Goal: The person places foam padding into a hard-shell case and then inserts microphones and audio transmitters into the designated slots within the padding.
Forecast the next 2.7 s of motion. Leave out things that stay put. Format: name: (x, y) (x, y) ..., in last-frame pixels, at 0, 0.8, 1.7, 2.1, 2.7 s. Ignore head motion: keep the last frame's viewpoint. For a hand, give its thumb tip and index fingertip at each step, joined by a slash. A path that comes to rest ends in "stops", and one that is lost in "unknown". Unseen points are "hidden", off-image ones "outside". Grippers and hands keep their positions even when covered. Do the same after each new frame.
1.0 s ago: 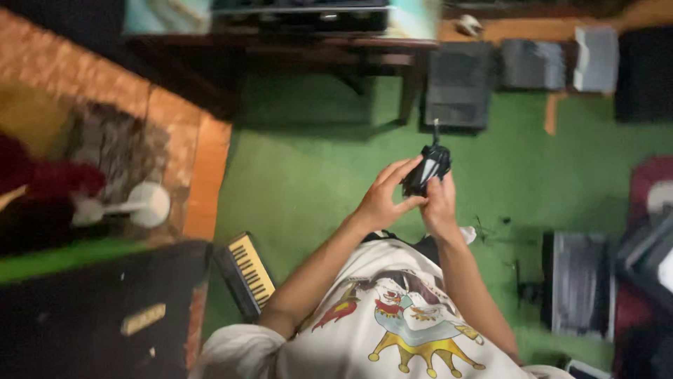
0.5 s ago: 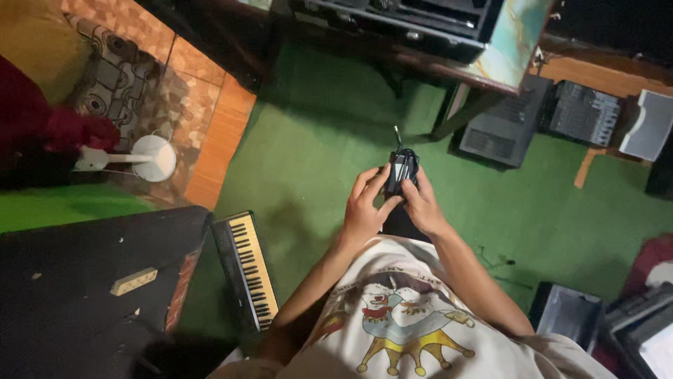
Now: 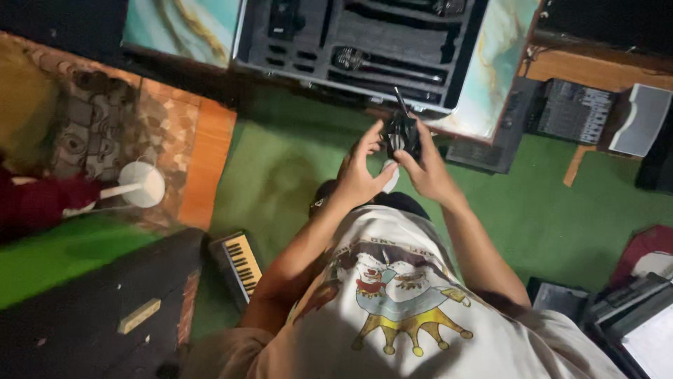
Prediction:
black bodypack transmitter with wrapped cable: (401, 137) (409, 34) (413, 34) (420, 21) (433, 27)
left hand: (394, 168)/(377, 123) (409, 57)/(403, 24) (406, 52)/(407, 26) (403, 43)/(406, 18) (413, 48)/(429, 3)
right hand: (397, 156)/(408, 121) (414, 47)/(413, 4) (420, 48)/(415, 9) (431, 37)/(437, 4) (429, 35)/(459, 6)

